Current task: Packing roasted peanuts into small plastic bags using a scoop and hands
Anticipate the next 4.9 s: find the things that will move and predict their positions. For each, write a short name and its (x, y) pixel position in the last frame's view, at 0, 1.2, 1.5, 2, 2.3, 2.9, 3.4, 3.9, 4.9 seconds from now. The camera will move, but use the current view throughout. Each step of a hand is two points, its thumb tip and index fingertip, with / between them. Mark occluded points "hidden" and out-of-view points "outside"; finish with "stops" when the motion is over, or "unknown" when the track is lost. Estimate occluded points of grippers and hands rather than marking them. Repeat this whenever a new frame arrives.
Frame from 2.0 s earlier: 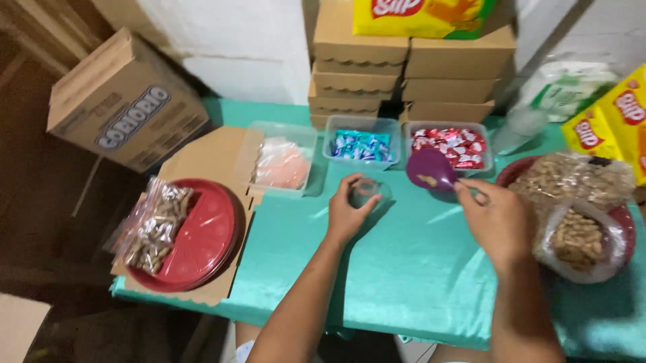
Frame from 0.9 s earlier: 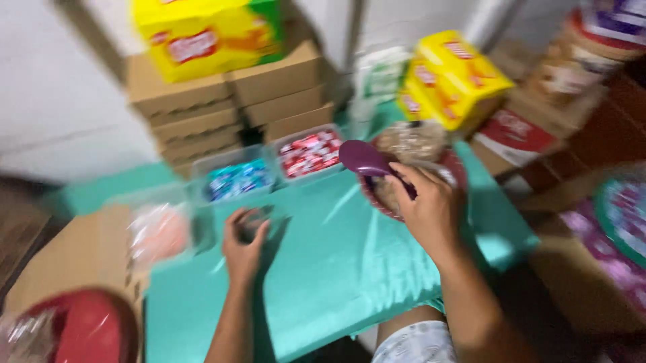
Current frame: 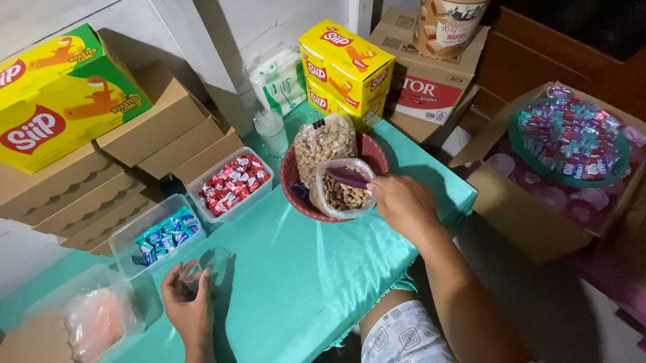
purple plastic scoop: (350, 177) (352, 177) (346, 182) (314, 188) (217, 232) (190, 256) (298, 176) (356, 181) (348, 184)
peanut: hidden (350, 171) (341, 176) (308, 192) (211, 239) hidden hidden hidden hidden
right hand: (376, 189)/(377, 190) (378, 189)/(379, 186) (372, 194)/(373, 188) (346, 201)/(352, 190) (250, 239)/(250, 230) (223, 257)/(218, 248) (331, 191)/(332, 178) (382, 192)/(381, 180) (372, 192)/(373, 184)

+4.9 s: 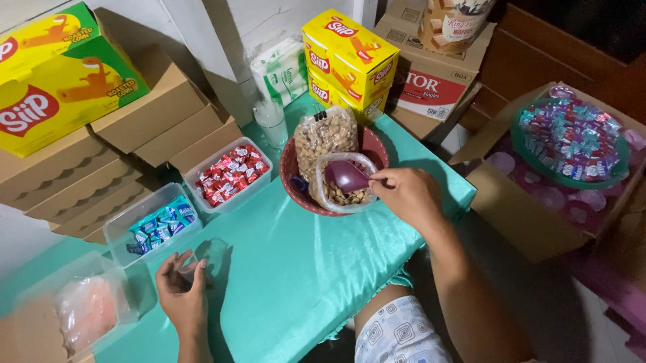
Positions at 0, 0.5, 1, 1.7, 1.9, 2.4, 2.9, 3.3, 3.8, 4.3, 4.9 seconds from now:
purple plastic scoop: (350, 176) (353, 170) (254, 188) (187, 248) (197, 235) (342, 158) (361, 180) (353, 180) (356, 173) (352, 179) (357, 170)
peanut: hidden (343, 178) (244, 198) hidden hidden hidden hidden hidden hidden hidden hidden
right hand: (374, 185)/(375, 177) (385, 181)/(385, 173) (289, 194)/(286, 186) (217, 249)/(212, 241) (230, 236)/(223, 230) (373, 173)/(372, 160) (389, 192)/(391, 179) (380, 192)/(383, 183) (384, 185)/(387, 175) (378, 189)/(381, 181) (386, 179)/(389, 175)

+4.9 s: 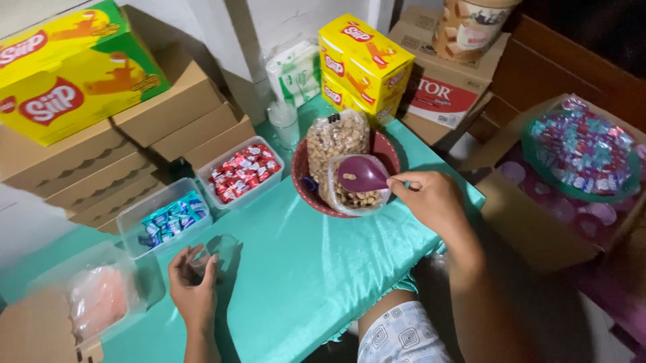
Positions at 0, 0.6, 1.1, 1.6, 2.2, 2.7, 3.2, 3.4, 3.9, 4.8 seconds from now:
purple plastic scoop: (364, 174) (246, 185) (195, 245) (251, 202) (366, 176) (359, 181) (354, 175) (307, 182) (196, 244) (354, 159)
peanut: (349, 176) (234, 201) hidden hidden hidden hidden hidden hidden hidden hidden
peanut: hidden hidden hidden hidden hidden hidden (338, 186) (294, 196) (184, 257) hidden
left hand: (214, 262)/(188, 250) (226, 256)/(192, 252) (219, 255)/(186, 248) (230, 261)/(190, 244) (207, 266)/(181, 251) (208, 264)/(184, 250) (215, 266)/(182, 250) (222, 262)/(189, 248) (220, 259)/(189, 246) (205, 266)/(182, 254)
right hand: (394, 185)/(397, 180) (280, 194)/(280, 183) (225, 246)/(221, 238) (287, 208)/(275, 194) (392, 190)/(393, 177) (383, 193)/(386, 183) (385, 190)/(389, 179) (341, 195)/(341, 180) (228, 247)/(222, 238) (378, 185)/(382, 171)

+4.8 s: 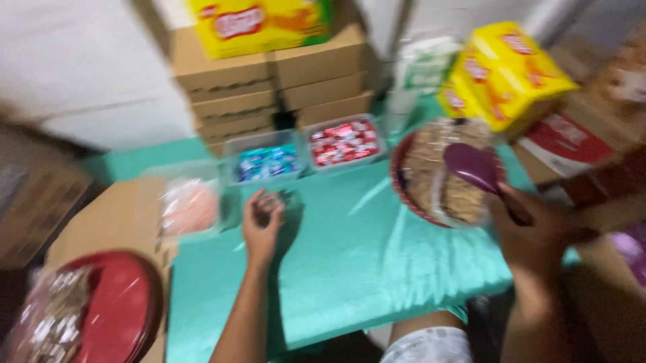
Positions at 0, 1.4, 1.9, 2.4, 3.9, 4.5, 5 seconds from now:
purple plastic scoop: (473, 167) (461, 192) (469, 191) (462, 191) (449, 168) (303, 180) (297, 186)
small clear plastic cup: (266, 208) (272, 211) (272, 211) (273, 210) (273, 210) (282, 209) (281, 208)
peanut: hidden hidden hidden hidden (433, 171) (288, 188) hidden
left hand: (280, 212)/(264, 193) (285, 216)/(269, 193) (285, 216)/(269, 193) (285, 215)/(269, 193) (286, 213)/(266, 194) (297, 213)/(276, 192) (296, 212)/(275, 189)
right hand: (491, 202)/(501, 191) (483, 213)/(486, 205) (495, 216)/(497, 208) (489, 215)/(489, 208) (481, 199)/(479, 186) (331, 193)/(331, 184) (323, 201)/(323, 190)

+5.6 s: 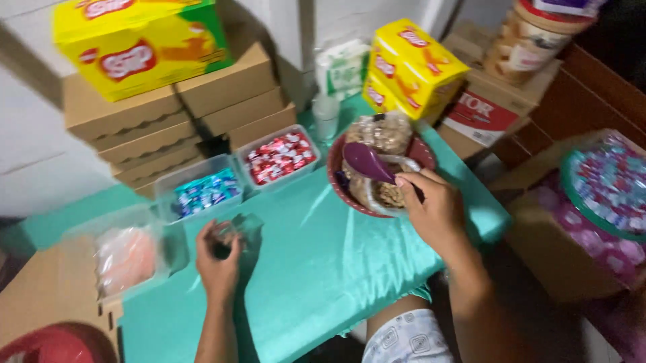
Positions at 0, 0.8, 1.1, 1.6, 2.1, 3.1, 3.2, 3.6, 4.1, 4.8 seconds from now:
purple plastic scoop: (369, 163) (399, 185) (396, 177) (394, 175) (396, 175) (393, 177) (369, 175) (253, 200) (227, 217) (310, 176)
peanut: hidden hidden hidden hidden hidden (383, 174) (360, 174) (246, 200) hidden hidden
right hand: (400, 184)/(396, 178) (428, 201)/(422, 194) (421, 195)/(419, 185) (419, 194)/(415, 184) (420, 196)/(419, 186) (423, 204)/(426, 190) (404, 200)/(406, 186) (287, 214)/(282, 204) (263, 221)/(254, 214) (348, 196)/(338, 190)

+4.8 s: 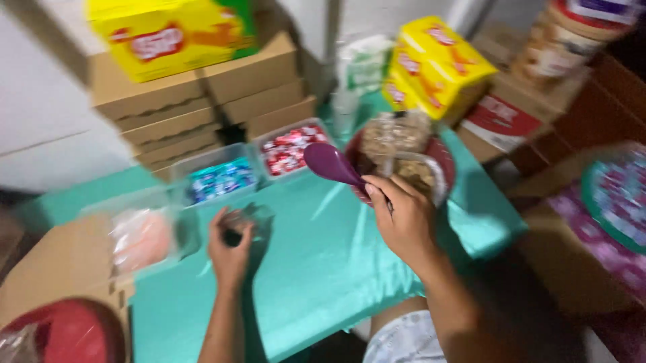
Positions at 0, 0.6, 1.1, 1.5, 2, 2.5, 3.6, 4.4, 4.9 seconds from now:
purple plastic scoop: (333, 164) (427, 192) (424, 182) (425, 181) (370, 167) (259, 196) (384, 165) (414, 184) (424, 182)
peanut: hidden hidden (426, 179) (420, 179) (360, 169) (249, 210) hidden hidden hidden
right hand: (371, 187)/(361, 180) (450, 213)/(450, 199) (446, 205)/(450, 194) (449, 207)/(452, 195) (402, 190)/(409, 184) (288, 208)/(290, 201) (414, 194)/(414, 181) (441, 202)/(442, 197) (452, 202)/(451, 196)

